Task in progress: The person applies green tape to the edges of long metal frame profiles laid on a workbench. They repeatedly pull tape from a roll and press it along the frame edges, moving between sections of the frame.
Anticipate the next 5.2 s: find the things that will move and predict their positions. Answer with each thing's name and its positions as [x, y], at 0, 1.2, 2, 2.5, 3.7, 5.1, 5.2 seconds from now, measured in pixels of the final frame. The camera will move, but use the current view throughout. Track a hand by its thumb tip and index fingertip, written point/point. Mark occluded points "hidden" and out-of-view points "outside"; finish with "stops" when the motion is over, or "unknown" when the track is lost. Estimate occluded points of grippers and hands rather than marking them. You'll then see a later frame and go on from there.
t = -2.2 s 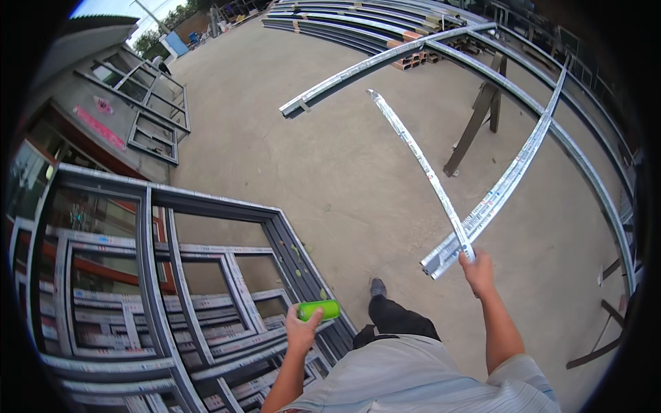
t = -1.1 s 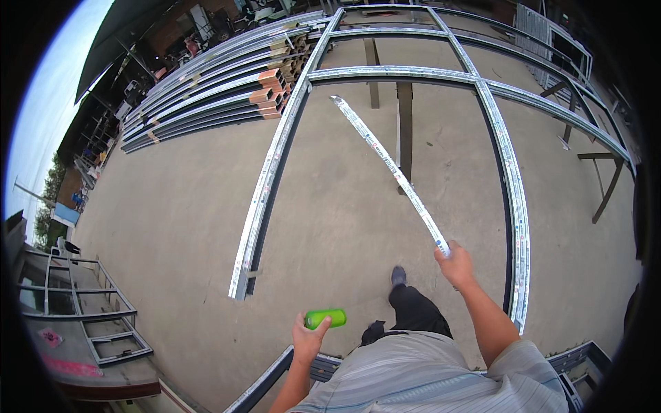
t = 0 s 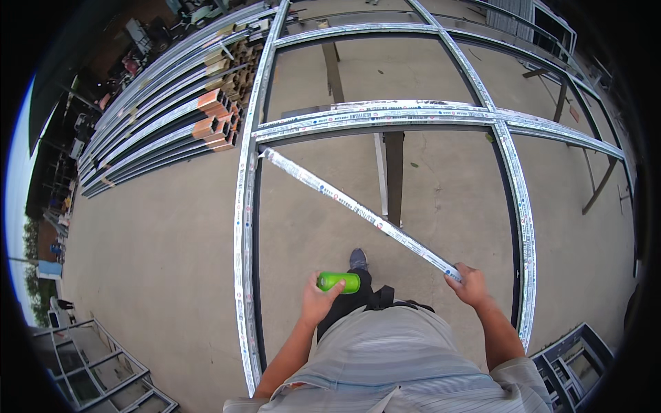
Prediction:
green cylindrical roll: [339, 283] [345, 203] [356, 196] [353, 167] [337, 155] [333, 165] [325, 164]
short aluminium profile with white printed film: [362, 211] [391, 141] [400, 138] [389, 149] [370, 161] [380, 158] [387, 152]
left hand: [342, 283]/[330, 278] [349, 200]/[336, 203] [357, 189]/[345, 196] [344, 159]/[344, 163] [325, 148]/[330, 150] [320, 163]/[321, 159] [311, 159]/[316, 156]
right hand: [448, 278]/[456, 273] [457, 150]/[454, 140] [455, 149]/[453, 137] [460, 151]/[458, 140] [481, 167]/[478, 157] [481, 173]/[481, 156] [475, 169]/[485, 153]

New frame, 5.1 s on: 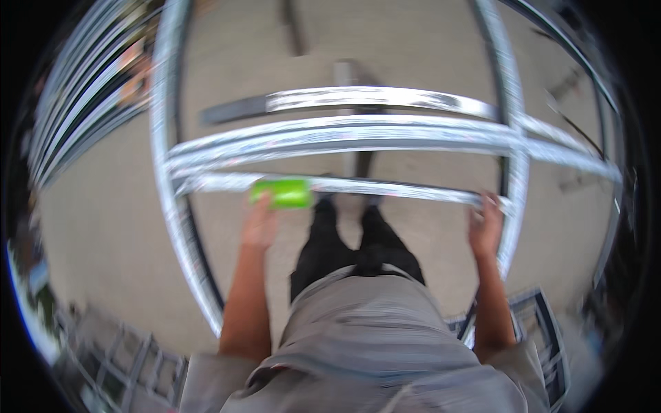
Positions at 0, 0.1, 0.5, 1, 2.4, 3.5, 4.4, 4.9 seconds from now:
green cylindrical roll: [281, 193] [271, 196] [264, 193] [258, 182] [230, 178] [223, 196] [208, 206] [242, 197]
short aluminium profile with white printed film: [346, 186] [357, 186] [392, 189] [418, 171] [403, 161] [420, 199] [423, 218] [410, 177]
left hand: [263, 196]/[265, 182] [251, 198]/[257, 182] [240, 192]/[252, 177] [235, 182]/[245, 163] [212, 176]/[224, 164] [209, 194]/[216, 180] [194, 204]/[202, 188] [221, 199]/[227, 187]
right hand: [473, 209]/[480, 192] [467, 209]/[486, 193] [492, 194]/[481, 199] [494, 173]/[482, 176] [488, 160]/[474, 156] [491, 172]/[479, 165] [494, 172]/[483, 165] [491, 178]/[487, 177]

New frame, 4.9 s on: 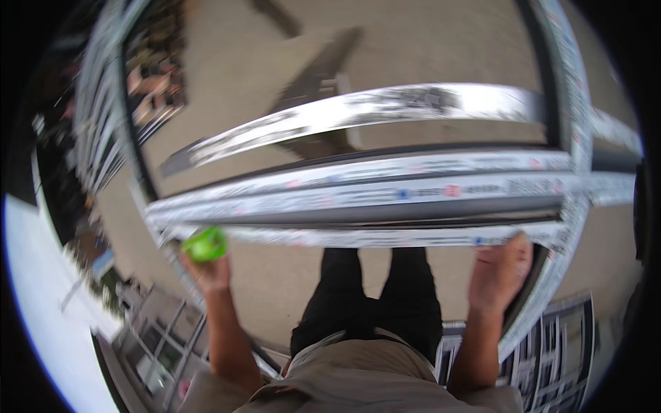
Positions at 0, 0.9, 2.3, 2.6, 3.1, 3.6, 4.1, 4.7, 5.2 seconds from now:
green cylindrical roll: [206, 245] [230, 253] [293, 369] [313, 382] [327, 394] [333, 393] [332, 392] [331, 387] [321, 384]
short aluminium profile with white printed film: [367, 236] [296, 239] [321, 355] [338, 368] [356, 372] [358, 373] [355, 377] [362, 380] [376, 391]
left hand: [183, 253]/[190, 238] [212, 257]/[218, 237] [284, 373]/[285, 358] [306, 385]/[307, 374] [324, 396]/[324, 387] [330, 395]/[330, 387] [329, 393]/[328, 385] [324, 389]/[324, 379] [311, 388]/[316, 381]
right hand: [514, 243]/[510, 236] [535, 246]/[529, 232] [456, 369]/[451, 364] [456, 387]/[454, 379] [459, 397]/[458, 390] [457, 394]/[457, 387] [448, 392]/[448, 387] [447, 386]/[446, 385] [429, 392]/[426, 390]

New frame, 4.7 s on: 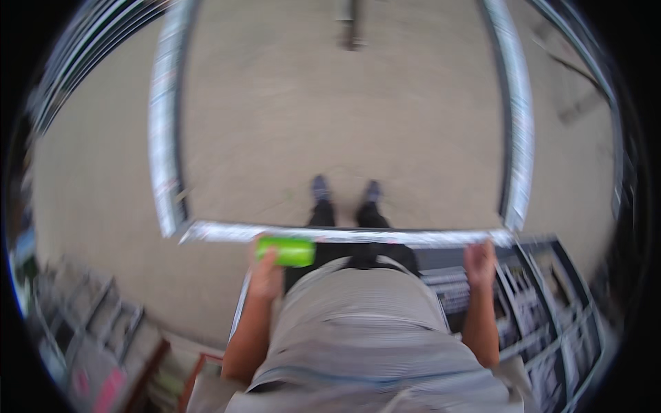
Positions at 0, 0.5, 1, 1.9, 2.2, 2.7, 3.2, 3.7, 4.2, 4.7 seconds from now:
green cylindrical roll: [285, 251] [264, 243] [248, 236] [233, 238] [236, 236] [263, 240] [275, 248] [277, 249] [265, 250] [256, 252]
short aluminium profile with white printed film: [349, 236] [392, 234] [402, 231] [401, 234] [404, 234] [391, 238] [350, 241] [346, 241] [385, 236] [403, 244]
left hand: [271, 249]/[269, 232] [241, 238]/[254, 231] [227, 229]/[237, 223] [218, 226]/[229, 221] [225, 226]/[230, 223] [238, 236]/[248, 231] [257, 242]/[262, 238] [260, 243]/[264, 239] [243, 251]/[253, 241] [234, 244]/[243, 236]
right hand: [488, 244]/[486, 244] [477, 234]/[470, 235] [472, 231]/[462, 229] [471, 237]/[461, 227] [472, 237]/[461, 227] [475, 245]/[474, 244] [487, 243]/[484, 238] [492, 239]/[489, 236] [480, 238]/[479, 239] [480, 242]/[476, 244]

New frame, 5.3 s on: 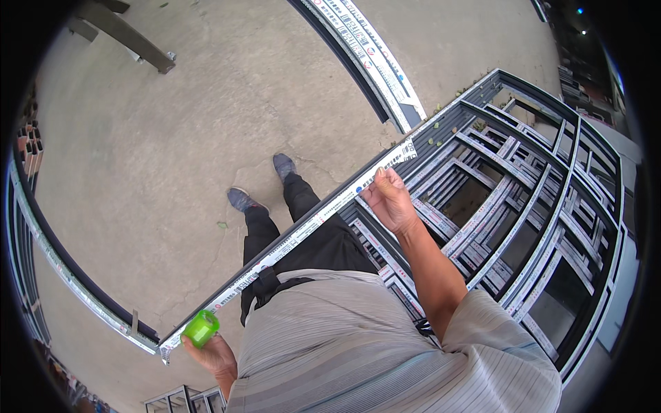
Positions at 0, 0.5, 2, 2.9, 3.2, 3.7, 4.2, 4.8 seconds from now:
green cylindrical roll: [200, 327] [199, 328] [212, 311] [212, 308] [213, 310] [214, 314] [195, 313] [185, 311]
short aluminium profile with white printed film: [287, 241] [285, 239] [245, 263] [255, 239] [268, 231] [252, 259] [268, 236] [270, 223]
left hand: [181, 340]/[185, 325] [180, 340]/[186, 327] [201, 314]/[202, 306] [204, 309]/[205, 302] [206, 310]/[206, 305] [201, 323]/[200, 311] [174, 323]/[182, 311] [163, 319]/[171, 310]
right hand: [378, 169]/[378, 177] [374, 165]/[374, 173] [404, 133]/[390, 135] [407, 123]/[410, 122] [420, 103]/[414, 103] [398, 132]/[385, 134] [358, 150]/[349, 159] [344, 149]/[337, 163]

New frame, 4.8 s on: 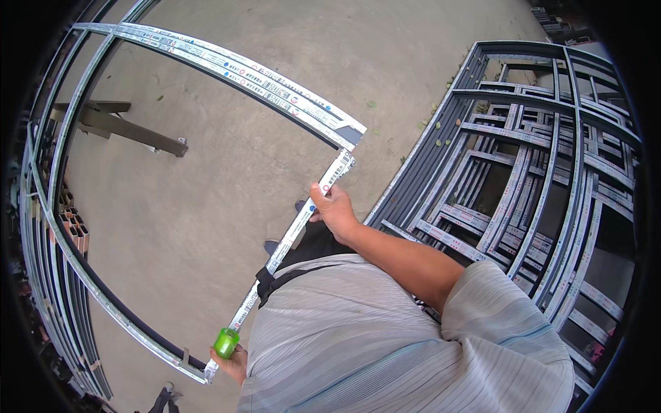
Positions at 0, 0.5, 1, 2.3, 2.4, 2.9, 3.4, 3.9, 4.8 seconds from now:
green cylindrical roll: [226, 343] [229, 332] [234, 321] [198, 315] [191, 306] [159, 254] [109, 193] [91, 164] [76, 161]
short aluminium profile with white printed film: [276, 258] [263, 276] [255, 280] [223, 278] [215, 271] [167, 235] [123, 185] [103, 159] [87, 129]
left hand: [207, 349]/[215, 343] [216, 341]/[218, 339] [222, 329]/[225, 323] [185, 317]/[186, 308] [178, 307]/[179, 298] [150, 248]/[153, 244] [98, 188]/[106, 187] [82, 160]/[92, 159] [69, 161]/[74, 160]
right hand: [311, 184]/[314, 196] [320, 176]/[320, 182] [327, 154]/[328, 166] [340, 176]/[337, 187] [335, 179]/[332, 191] [277, 155]/[276, 163] [215, 106]/[214, 115] [165, 80]/[165, 90] [122, 71]/[125, 77]

